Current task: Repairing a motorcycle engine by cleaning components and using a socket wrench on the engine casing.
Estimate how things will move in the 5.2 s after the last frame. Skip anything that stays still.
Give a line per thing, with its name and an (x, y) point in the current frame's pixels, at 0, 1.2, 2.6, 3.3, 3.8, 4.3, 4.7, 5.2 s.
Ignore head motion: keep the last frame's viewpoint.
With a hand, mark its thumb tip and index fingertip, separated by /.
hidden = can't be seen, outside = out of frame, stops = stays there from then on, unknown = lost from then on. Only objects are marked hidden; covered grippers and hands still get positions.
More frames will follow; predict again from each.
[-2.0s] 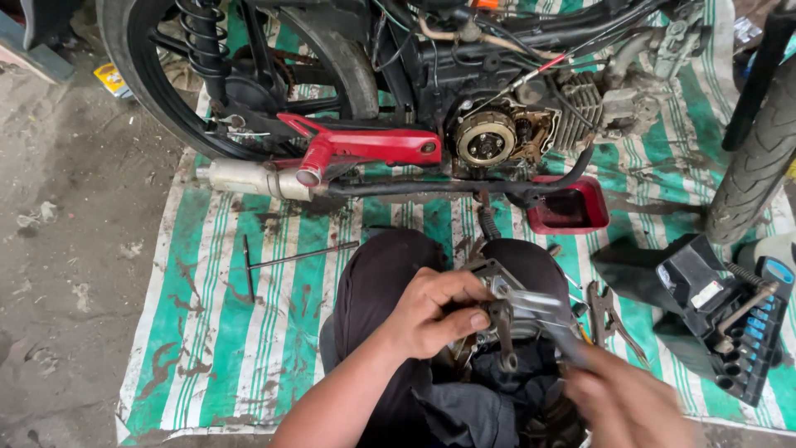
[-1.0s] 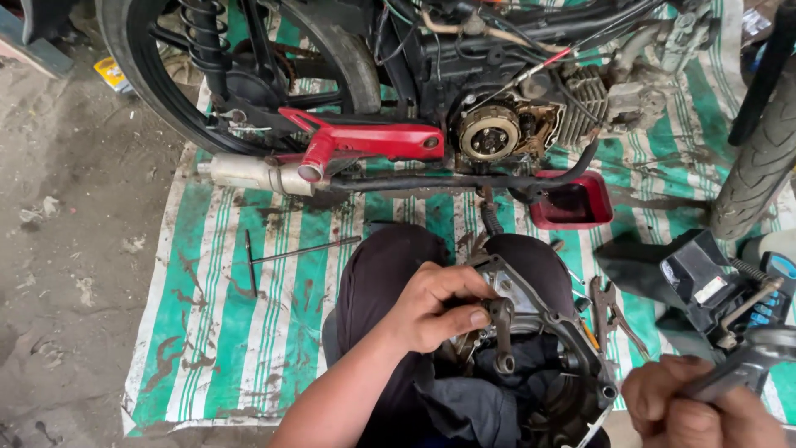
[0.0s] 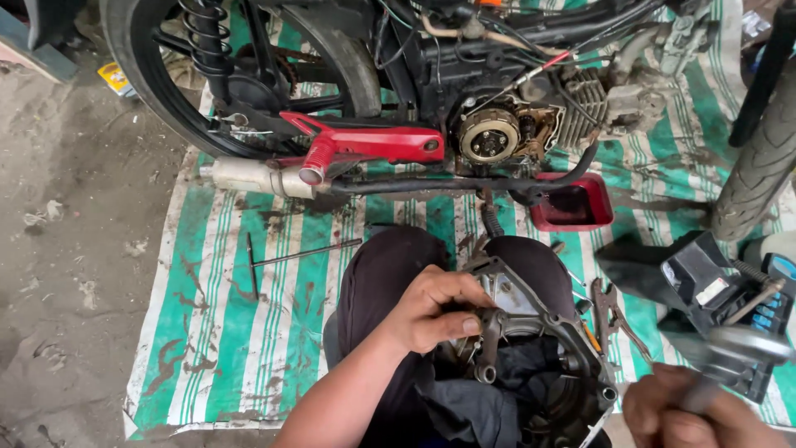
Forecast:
silver ring wrench: (709, 383) (564, 357) (612, 332) (583, 306) (554, 345) (679, 332) hidden hidden
clutch lever arm with shaft: (490, 333) (469, 332) (457, 268) (458, 263) (467, 259) (434, 267) (456, 245) (466, 277)
left hand: (478, 329)/(488, 316) (455, 325)/(474, 314) (442, 277)/(465, 268) (450, 259)/(478, 253) (454, 257)/(466, 269) (427, 252)/(452, 258) (451, 221)/(471, 230) (468, 253)/(494, 265)
right hand: (661, 422)/(638, 424) (585, 401)/(571, 370) (618, 368)/(612, 338) (596, 352)/(586, 315) (590, 374)/(578, 349) (690, 393)/(681, 353) outside outside

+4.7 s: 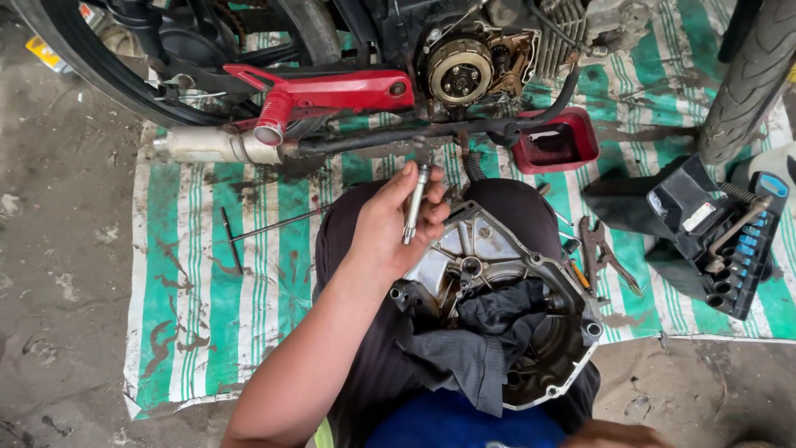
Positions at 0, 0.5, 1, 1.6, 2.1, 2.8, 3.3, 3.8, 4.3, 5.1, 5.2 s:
clutch lever arm with shaft: (418, 193) (427, 228) (568, 233) (627, 237) (637, 231) (631, 239) (661, 232) (669, 202) (618, 261) (482, 177) (463, 173)
metal engine clutch cover: (501, 302) (501, 302) (501, 302) (501, 302) (501, 302) (495, 283) (509, 284) (439, 237) (446, 284) (425, 217) (423, 217)
dark gray rag: (476, 342) (476, 342) (476, 342) (484, 337) (337, 398) (386, 356) stops
left hand: (410, 167)/(433, 175) (427, 201)/(458, 212) (562, 250)/(544, 238) (425, 367)/(453, 358) outside (594, 379)/(542, 329) (575, 372)/(565, 366) (397, 283)/(383, 252) (409, 330)/(367, 302) (386, 240)/(380, 221) (387, 239)/(380, 219)
right hand: (595, 444)/(571, 445) (638, 397)/(626, 378) (594, 253)/(575, 228) (664, 246)/(649, 238) (676, 242)/(660, 231) (665, 247)/(650, 241) (699, 241)/(681, 221) (725, 204)/(690, 187) (629, 323)/(605, 233) (478, 219)/(488, 159) (461, 214)/(470, 158)

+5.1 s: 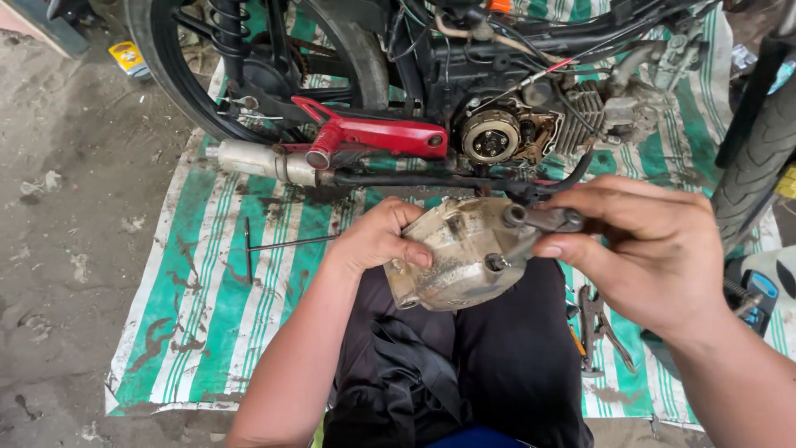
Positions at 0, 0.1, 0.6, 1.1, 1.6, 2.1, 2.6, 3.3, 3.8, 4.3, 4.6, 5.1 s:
clutch lever arm with shaft: (545, 220) (528, 214) (504, 225) (488, 229) (481, 238) (503, 271) (568, 352) (576, 355) stops
metal engine clutch cover: (463, 254) (461, 253) (457, 250) (456, 250) (458, 250) (466, 262) (482, 257) (495, 261) stops
left hand: (429, 267)/(425, 249) (431, 266)/(426, 248) (428, 260)/(434, 241) (428, 260)/(433, 240) (426, 262)/(433, 240) (441, 283)/(432, 262) (503, 338)/(479, 328) (524, 341)/(521, 335) (524, 337)/(522, 330) (521, 340)/(522, 330) (520, 342)/(517, 336) (520, 339)/(523, 330)
right hand: (537, 255)/(551, 206) (522, 248)/(535, 204) (503, 252)/(512, 211) (492, 259)/(497, 222) (486, 264)/(491, 230) (506, 298)/(506, 256) (571, 354)/(565, 332) (576, 358)/(577, 336) (578, 358)/(579, 333) (575, 365)/(577, 344) (570, 361)/(572, 336) (584, 356)/(571, 339)

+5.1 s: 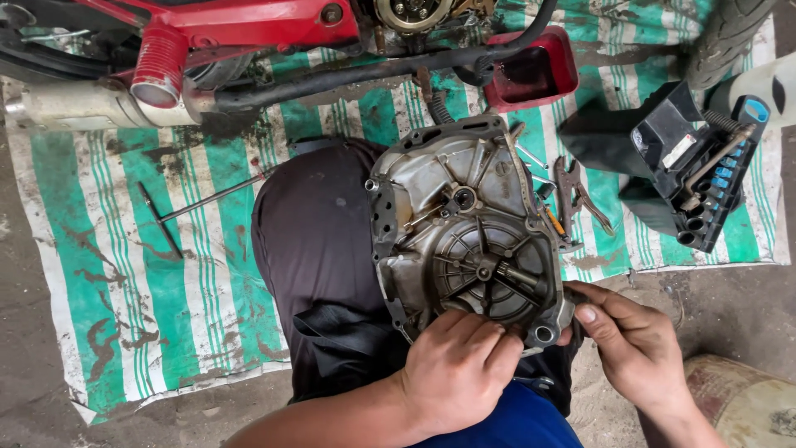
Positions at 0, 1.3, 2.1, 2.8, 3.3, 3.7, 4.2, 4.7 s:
clutch lever arm with shaft: (575, 317) (570, 315) (565, 319) (563, 321) (556, 319) (487, 280) (395, 296) (358, 266)
metal engine clutch cover: (469, 239) (467, 238) (468, 239) (466, 240) (466, 241) (435, 233) (388, 264) (355, 272)
left hand: (512, 347)/(515, 337) (514, 345)/(509, 345) (514, 345)/(508, 347) (514, 349)/(508, 350) (521, 347)/(505, 350) (418, 297)/(374, 284) (335, 275)/(327, 229) (271, 300)/(262, 198)
right hand: (583, 315)/(565, 291) (584, 302)/(573, 319) (578, 301)/(566, 315) (574, 302)/(560, 308) (564, 298)/(546, 276) (543, 302)/(505, 255) (432, 334)/(407, 197) (413, 287)/(373, 250)

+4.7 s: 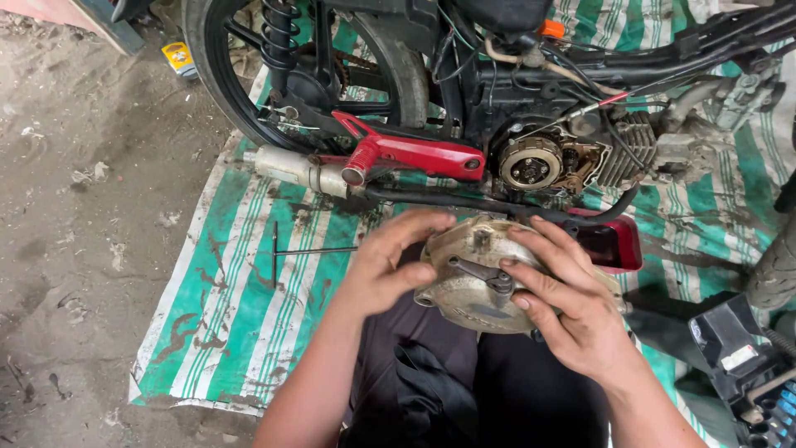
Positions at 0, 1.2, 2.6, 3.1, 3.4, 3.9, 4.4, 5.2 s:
clutch lever arm with shaft: (488, 276) (484, 271) (475, 358) (473, 371) (460, 379) (487, 354) (529, 364) (542, 294)
metal engine clutch cover: (488, 276) (481, 275) (510, 323) (510, 330) (509, 306) (489, 315) (540, 294) (500, 277)
left hand: (438, 273)/(449, 220) (462, 255)/(463, 236) (433, 375)/(436, 371) (427, 364)/(435, 358) (439, 370)/(446, 339) (440, 358)/(463, 270) (491, 365)/(490, 372) (523, 294)/(523, 269)

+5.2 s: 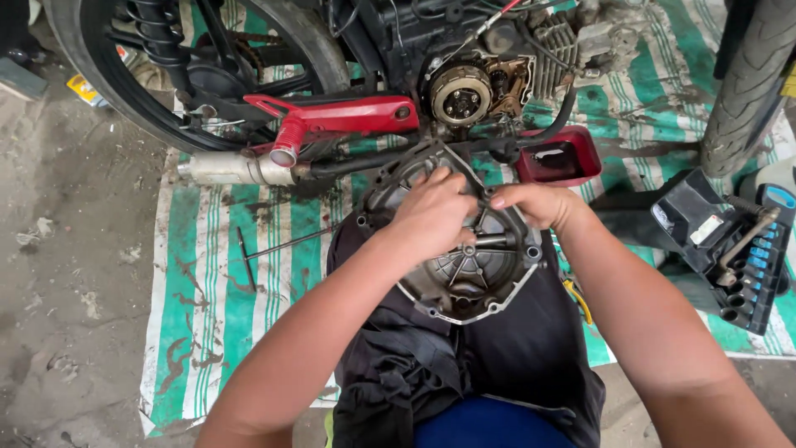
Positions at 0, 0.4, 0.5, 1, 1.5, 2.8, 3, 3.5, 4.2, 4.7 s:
clutch lever arm with shaft: (494, 239) (485, 241) (483, 242) (484, 241) (491, 239) (534, 263) (544, 251) (530, 252) (574, 252) (656, 324)
metal engine clutch cover: (450, 234) (443, 235) (443, 233) (442, 231) (447, 231) (448, 233) (451, 233) (441, 230) (511, 238) (583, 267)
left hand: (469, 244)/(463, 219) (463, 246)/(459, 215) (464, 248)/(461, 216) (461, 249)/(460, 219) (464, 252)/(465, 214) (461, 249)/(468, 216) (462, 248)/(467, 216) (503, 296)/(495, 256) (498, 299)/(490, 272) (485, 397)/(484, 300)
right hand: (509, 203)/(489, 210) (499, 205)/(481, 210) (498, 206)/(479, 211) (500, 199)/(480, 208) (527, 206)/(506, 197) (554, 271)/(541, 265) (546, 257)/(538, 233) (530, 252)/(514, 234) (580, 230)/(538, 216) (685, 233)/(612, 200)

